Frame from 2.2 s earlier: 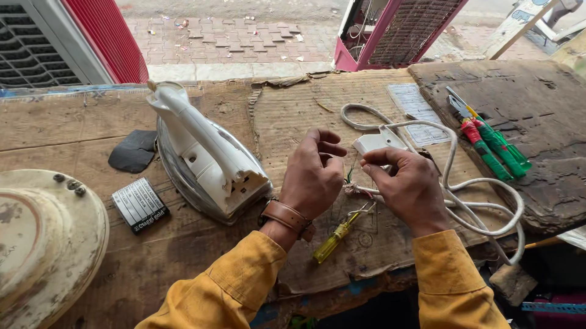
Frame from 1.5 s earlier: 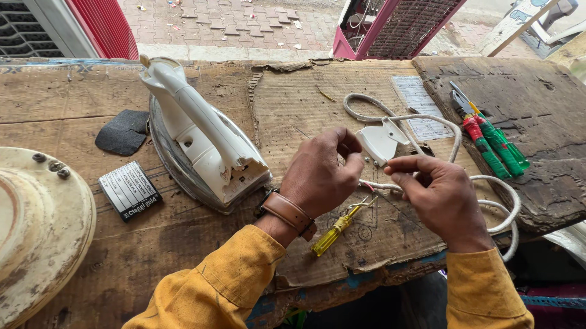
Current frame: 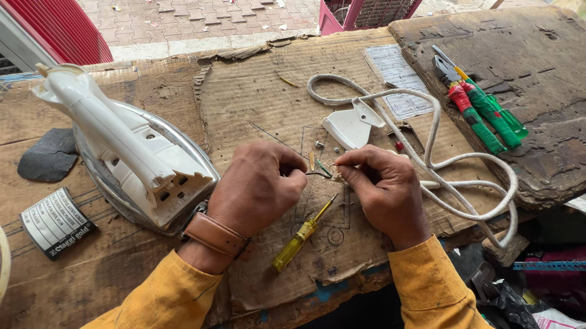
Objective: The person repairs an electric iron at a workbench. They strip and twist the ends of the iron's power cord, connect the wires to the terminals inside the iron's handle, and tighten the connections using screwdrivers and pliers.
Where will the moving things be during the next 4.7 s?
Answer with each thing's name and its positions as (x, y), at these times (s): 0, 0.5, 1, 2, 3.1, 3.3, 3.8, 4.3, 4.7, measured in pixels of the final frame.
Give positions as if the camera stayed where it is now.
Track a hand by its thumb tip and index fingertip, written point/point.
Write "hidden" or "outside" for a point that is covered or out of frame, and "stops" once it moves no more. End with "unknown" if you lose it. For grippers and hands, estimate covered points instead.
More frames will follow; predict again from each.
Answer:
white braided power cord: (428, 167) (434, 175) (442, 153) (430, 191) (429, 197) (424, 206) (428, 223) (422, 191) (421, 222)
pliers with red and green handles: (467, 101) (467, 101) (467, 101) (467, 105) (442, 261) (447, 246) (440, 260) (436, 255) (410, 255)
left hand: (301, 171)/(308, 167) (289, 180)/(287, 179) (351, 224)/(356, 184) (325, 189)/(324, 167) (385, 219)/(389, 179) (396, 245)/(397, 196) (387, 242)/(362, 148) (389, 214)/(398, 218) (363, 188)/(354, 141)
right hand: (339, 168)/(337, 163) (353, 167)/(353, 162) (433, 196)/(431, 188) (467, 129)/(491, 105) outside/(434, 265) (444, 310)/(436, 251) (431, 313)/(439, 264) (444, 295)/(477, 217) (434, 298)/(440, 223)

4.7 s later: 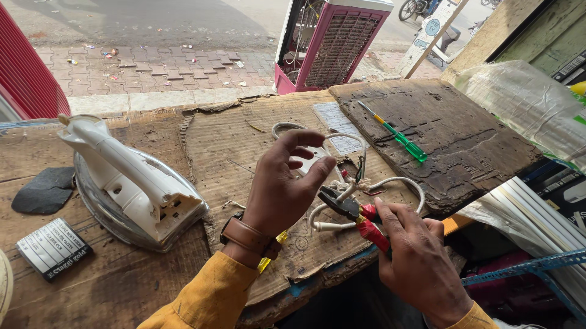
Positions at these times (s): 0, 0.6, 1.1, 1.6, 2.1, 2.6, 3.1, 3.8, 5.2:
white braided power cord: (363, 183) (361, 181) (361, 178) (358, 163) (359, 167) (358, 165) (357, 165) (358, 167) (342, 187)
pliers with red and green handles: (363, 219) (346, 219) (326, 207) (335, 218) stops
left hand: (331, 168)/(323, 144) (325, 159)/(328, 158) (321, 171)/(324, 158) (336, 186)/(336, 172) (334, 193)/(332, 169) (331, 184)/(329, 167) (336, 190)/(331, 170) (335, 186)/(326, 166) (319, 176)/(322, 162)
right hand: (382, 249)/(377, 197) (344, 248)/(355, 195) (328, 225)/(330, 190) (348, 187)/(343, 187) (354, 191)/(346, 192) (353, 184)/(344, 186) (351, 191)/(348, 182) (344, 196)/(347, 189) (345, 159)/(340, 149)

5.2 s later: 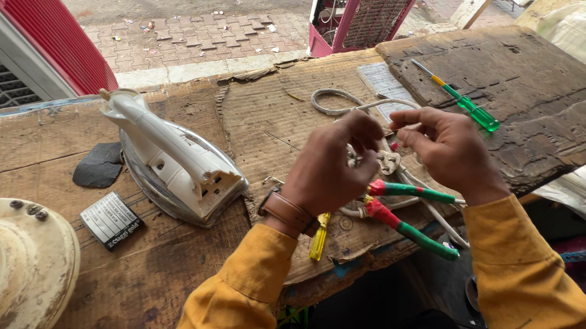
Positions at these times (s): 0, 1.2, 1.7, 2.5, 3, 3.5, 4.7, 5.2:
white braided power cord: (396, 166) (424, 164) (425, 165) (426, 174) (417, 193) (410, 192) (392, 177) (399, 173)
pliers with red and green handles: (389, 203) (383, 205) (391, 204) (427, 197) (396, 229) (389, 218) (456, 134) (456, 139)
short frayed piece of cord: hidden hidden hidden (435, 118) (400, 156) (401, 149) (470, 89) (470, 89)
left hand: (371, 156)/(376, 138) (349, 167)/(343, 138) (361, 161)/(357, 131) (393, 180)/(394, 170) (389, 219)/(365, 214) (376, 198)/(345, 208) (316, 155)/(323, 146) (298, 145)/(306, 136)
right hand: (400, 133)/(394, 120) (397, 225)/(387, 201) (395, 227)/(391, 201) (408, 218)/(408, 203) (375, 256)/(381, 264) (367, 244)/(374, 248) (445, 153)/(471, 126) (337, 198)/(334, 169)

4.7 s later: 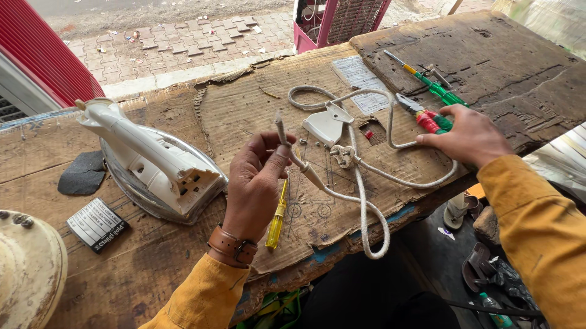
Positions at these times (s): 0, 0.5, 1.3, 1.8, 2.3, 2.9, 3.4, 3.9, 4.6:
left hand: (286, 148)/(293, 139) (267, 141)/(274, 131) (337, 181)/(345, 168) (347, 189)/(349, 181) (349, 190)/(354, 185) (357, 203)/(363, 201) (360, 203)/(362, 195) (361, 210)/(354, 203) (364, 218)/(357, 208)
right hand: (419, 139)/(443, 111) (308, 188)/(304, 161) (384, 183)/(380, 154) (372, 188)/(370, 173) (371, 199)/(370, 160) (369, 215)/(354, 185) (384, 202)/(380, 186) (404, 196)/(407, 182) (390, 215)/(383, 192)

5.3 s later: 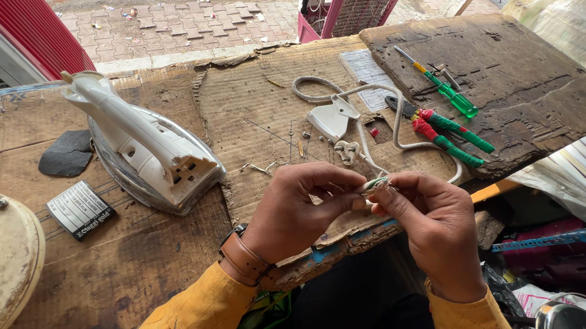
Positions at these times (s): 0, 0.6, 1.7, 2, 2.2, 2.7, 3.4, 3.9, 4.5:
white braided power cord: (370, 161) (379, 169) (366, 158) (365, 159) (367, 160) (367, 160) (371, 165) (367, 161) (375, 167)
left hand: (359, 202)/(361, 184) (343, 174)/(339, 156) (359, 200)/(365, 184) (368, 205)/(372, 195) (362, 207)/(364, 194) (361, 204)/(354, 193) (355, 194)/(345, 191) (361, 197)/(347, 193) (359, 198)/(362, 185)
right hand: (384, 195)/(379, 187) (397, 181)/(391, 139) (382, 185)/(388, 157) (381, 186)/(387, 159) (386, 181)/(394, 159) (383, 185)/(381, 154) (388, 186)/(394, 162) (376, 179)/(384, 158) (417, 166)/(411, 159)

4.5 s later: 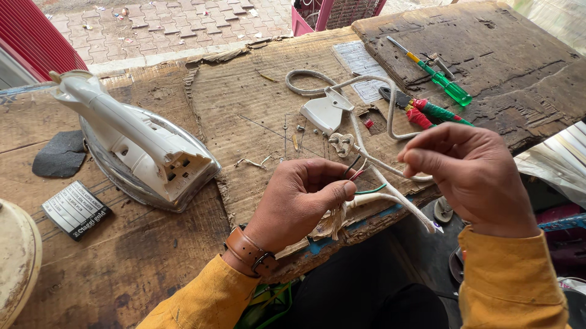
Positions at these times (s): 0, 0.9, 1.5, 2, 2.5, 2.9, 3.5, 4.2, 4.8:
white braided power cord: (368, 157) (359, 148) (358, 155) (348, 157) (353, 161) (346, 155) (349, 155) (354, 158) (353, 145)
left hand: (353, 189)/(356, 176) (356, 195)/(358, 187) (355, 186)/(355, 184) (338, 176)/(337, 178) (333, 160)/(336, 160) (340, 166)/(335, 161) (353, 188)/(334, 170) (345, 176)/(328, 147) (327, 160)/(326, 142)
right hand: (410, 155)/(404, 148) (366, 180)/(358, 171) (367, 179)/(376, 177) (386, 166)/(392, 171) (420, 314)/(418, 308) (364, 182)/(363, 157) (360, 190)/(369, 193) outside/(434, 327) (347, 206)/(350, 150)

